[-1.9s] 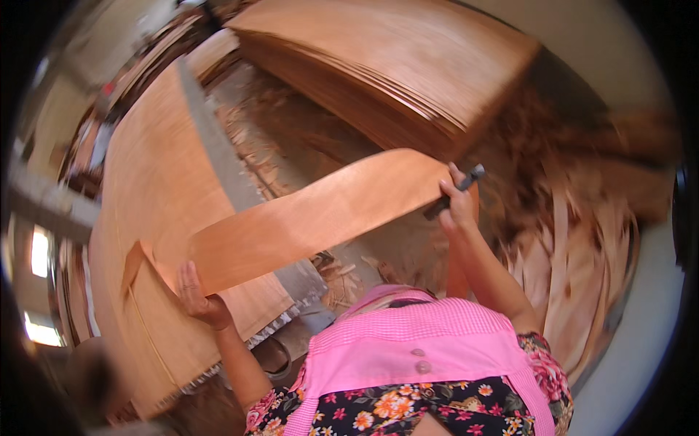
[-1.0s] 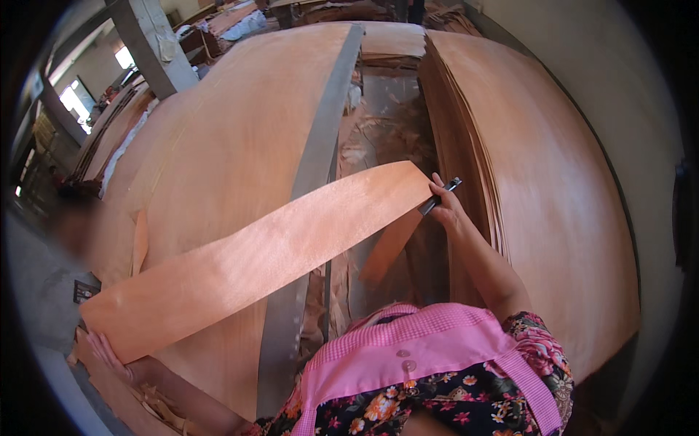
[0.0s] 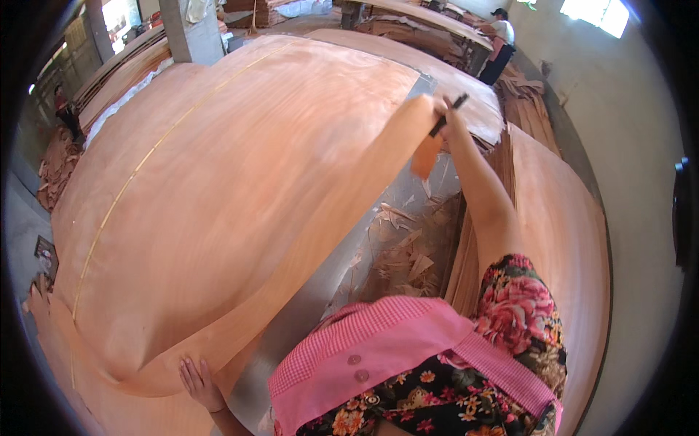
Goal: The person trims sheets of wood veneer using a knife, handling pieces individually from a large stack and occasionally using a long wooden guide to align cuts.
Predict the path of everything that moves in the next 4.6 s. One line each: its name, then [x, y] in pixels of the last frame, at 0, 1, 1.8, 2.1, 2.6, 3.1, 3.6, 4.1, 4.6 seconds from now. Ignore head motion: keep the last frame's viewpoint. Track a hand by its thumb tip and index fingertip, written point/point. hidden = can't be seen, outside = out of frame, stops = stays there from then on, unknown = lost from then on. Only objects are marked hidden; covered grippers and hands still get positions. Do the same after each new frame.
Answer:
long narrow veneer strip: [300, 267] [358, 201] [396, 168] [373, 186] [371, 180] [364, 189] [361, 208] [345, 230] [295, 297]
black utility knife: [449, 114] [418, 115] [432, 81] [403, 99] [412, 112] [408, 111] [410, 108] [393, 107] [350, 168]
left hand: [202, 370]/[198, 360] [290, 333]/[281, 331] [321, 291]/[320, 294] [295, 284]/[290, 286] [287, 298]/[283, 303] [282, 306]/[277, 311] [287, 292]/[282, 297] [314, 249]/[297, 268] [295, 332]/[290, 327]
right hand: [439, 104]/[441, 98] [412, 119]/[411, 114] [432, 86]/[433, 87] [405, 101]/[403, 100] [414, 114]/[411, 103] [410, 113]/[407, 103] [411, 111]/[407, 103] [392, 109]/[386, 109] [341, 175]/[348, 179]

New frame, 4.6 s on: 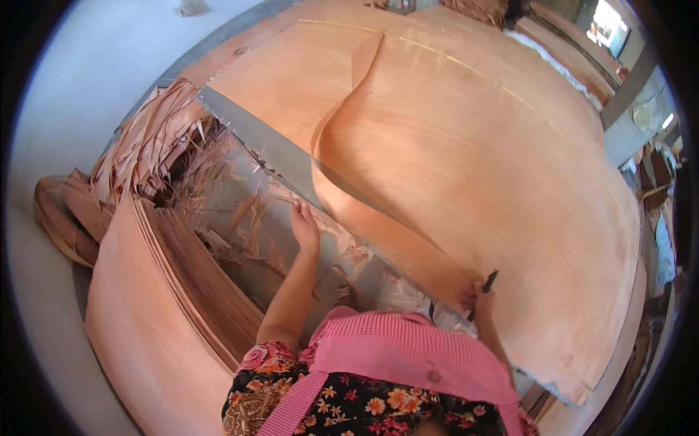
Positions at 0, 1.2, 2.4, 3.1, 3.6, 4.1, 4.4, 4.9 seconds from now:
long narrow veneer strip: [366, 223] [357, 232] [385, 259] [426, 273] [455, 283] [514, 332] stops
black utility knife: [484, 292] [503, 303] [528, 343] [508, 313] [508, 297] [477, 401] [501, 424] [584, 413]
left hand: [331, 211]/[337, 210] [240, 87]/[253, 89] [256, 121]/[234, 113] [296, 134]/[294, 122] [389, 234]/[407, 227] [510, 337]/[524, 333] [566, 367]/[577, 362] [570, 372]/[579, 366]
right hand: [477, 281]/[473, 289] [487, 303]/[494, 309] [523, 336]/[526, 340] [502, 320]/[508, 326] [502, 301]/[510, 303] [479, 395]/[481, 393] [503, 418]/[503, 416] [583, 408]/[582, 409]

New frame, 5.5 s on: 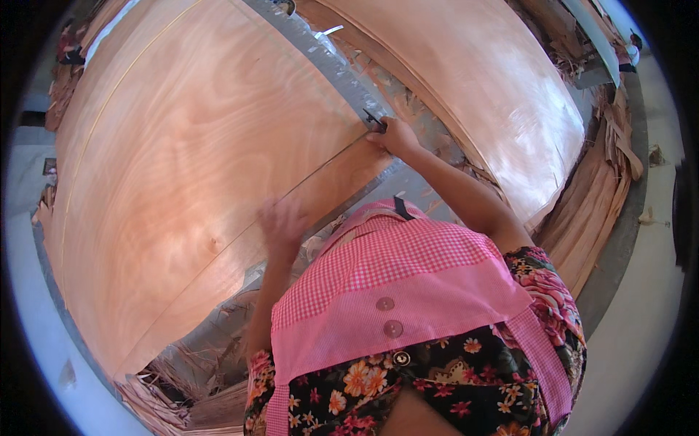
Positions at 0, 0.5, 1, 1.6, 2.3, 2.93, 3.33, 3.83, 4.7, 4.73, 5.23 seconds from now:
long narrow veneer strip: [235, 267] [240, 263] [260, 233] stops
black utility knife: [376, 122] [373, 122] [456, 93] [418, 55] [327, 35] [317, 10] outside outside [432, 82] [431, 84] [333, 101]
white tape strip: [330, 31] [330, 31] [330, 31] [330, 31] [330, 3] outside [327, 30] [361, 47] [433, 108] [433, 109] [331, 124]
left hand: [299, 219]/[292, 202] [343, 183]/[338, 161] [361, 163]/[332, 157] [376, 138]/[344, 139] [373, 91]/[346, 79] [322, 2]/[321, 7] [314, 2]/[302, 6] [289, 21]/[290, 30] [449, 94]/[448, 97] [450, 97]/[449, 101] [371, 136]/[354, 139]
right hand: [370, 137]/[380, 133] [374, 132]/[384, 127] [450, 100]/[451, 104] [412, 59]/[411, 60] [328, 34]/[328, 35] outside outside [283, 2]/[282, 2] [441, 83]/[438, 89] [441, 85]/[438, 90] [350, 111]/[353, 111]

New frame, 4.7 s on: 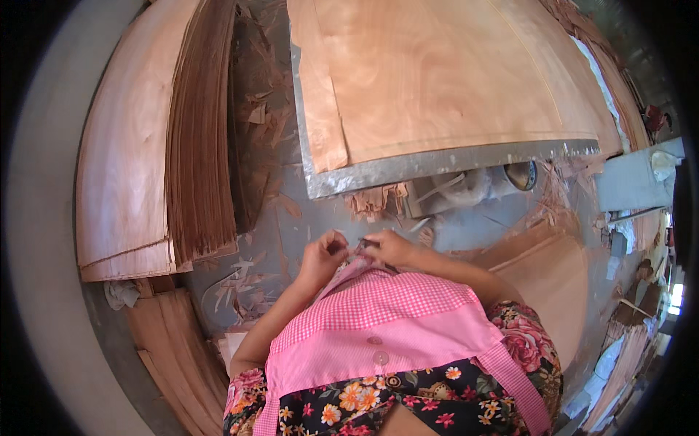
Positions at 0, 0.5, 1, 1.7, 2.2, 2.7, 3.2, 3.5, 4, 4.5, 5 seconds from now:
long narrow veneer strip: [312, 65] [312, 65] [312, 65] [312, 65] [312, 65] [312, 65] [313, 33] [312, 46] stops
black utility knife: [369, 244] [385, 152] [386, 156] [373, 157] [357, 114] [398, 143] [360, 135] [357, 140] [323, 66] [298, 68] [294, 25]
white tape strip: [354, 255] [374, 161] [376, 168] [374, 179] [372, 151] [392, 170] [357, 165] [346, 164] [318, 72] [301, 76] [296, 31]
left hand: [347, 249]/[343, 245] [344, 170]/[346, 154] [347, 172]/[349, 156] [355, 181]/[354, 155] [346, 146]/[346, 125] [308, 117]/[314, 106] [314, 67]/[317, 47] [312, 63]/[323, 44] [314, 53]/[327, 50] [291, 30]/[302, 28] [294, 11]/[306, 7]
right hand: [364, 252]/[362, 250] [371, 161]/[372, 166] [370, 158]/[371, 164] [366, 163]/[372, 167] [350, 126]/[353, 135] [385, 146]/[383, 150] [347, 142]/[348, 145] [345, 142]/[345, 145] [320, 59]/[315, 62] [300, 61]/[301, 65] [292, 20]/[289, 24]

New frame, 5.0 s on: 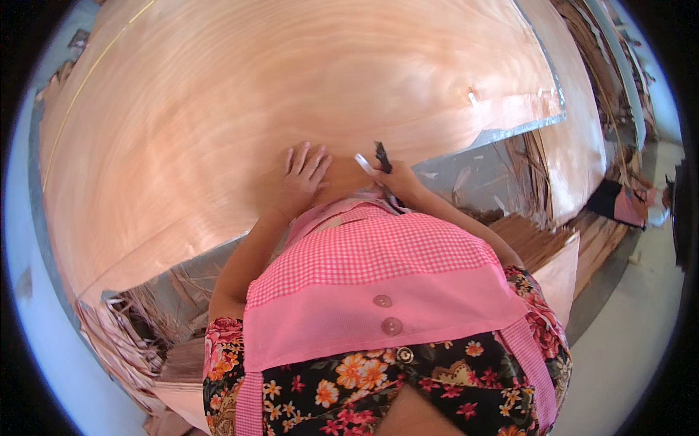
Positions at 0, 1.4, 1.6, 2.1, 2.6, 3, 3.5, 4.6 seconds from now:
black utility knife: [384, 163] [322, 169] [346, 166] [227, 215] [230, 227] [171, 244] [175, 246] [114, 220]
white tape strip: [369, 170] [324, 208] [341, 173] [228, 234] [227, 233] [167, 246] [173, 247] hidden
left hand: [325, 185]/[329, 158] [300, 188]/[302, 170] [317, 187]/[321, 169] [212, 226]/[209, 211] [160, 251]/[148, 242] [152, 249]/[145, 237] [146, 261]/[141, 249] [113, 269]/[110, 263]
right hand: [370, 171]/[372, 177] [310, 174]/[310, 179] [342, 175]/[347, 179] [220, 220]/[223, 224] [221, 232]/[226, 233] [166, 248]/[170, 251] [172, 251]/[176, 248] [127, 244]/[130, 240]

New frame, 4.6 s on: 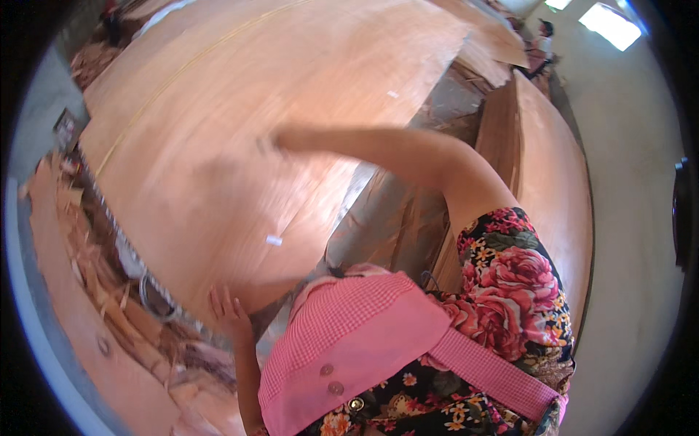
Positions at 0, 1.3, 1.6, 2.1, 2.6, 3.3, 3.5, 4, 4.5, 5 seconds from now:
black utility knife: [273, 142] [237, 336] [266, 411] outside outside outside outside outside outside outside
left hand: [238, 298]/[230, 286] [373, 419]/[370, 421] outside outside outside outside outside outside outside outside
right hand: [303, 170]/[301, 170] [243, 348]/[233, 343] [269, 420]/[263, 412] outside outside/[266, 435] outside outside outside outside unknown

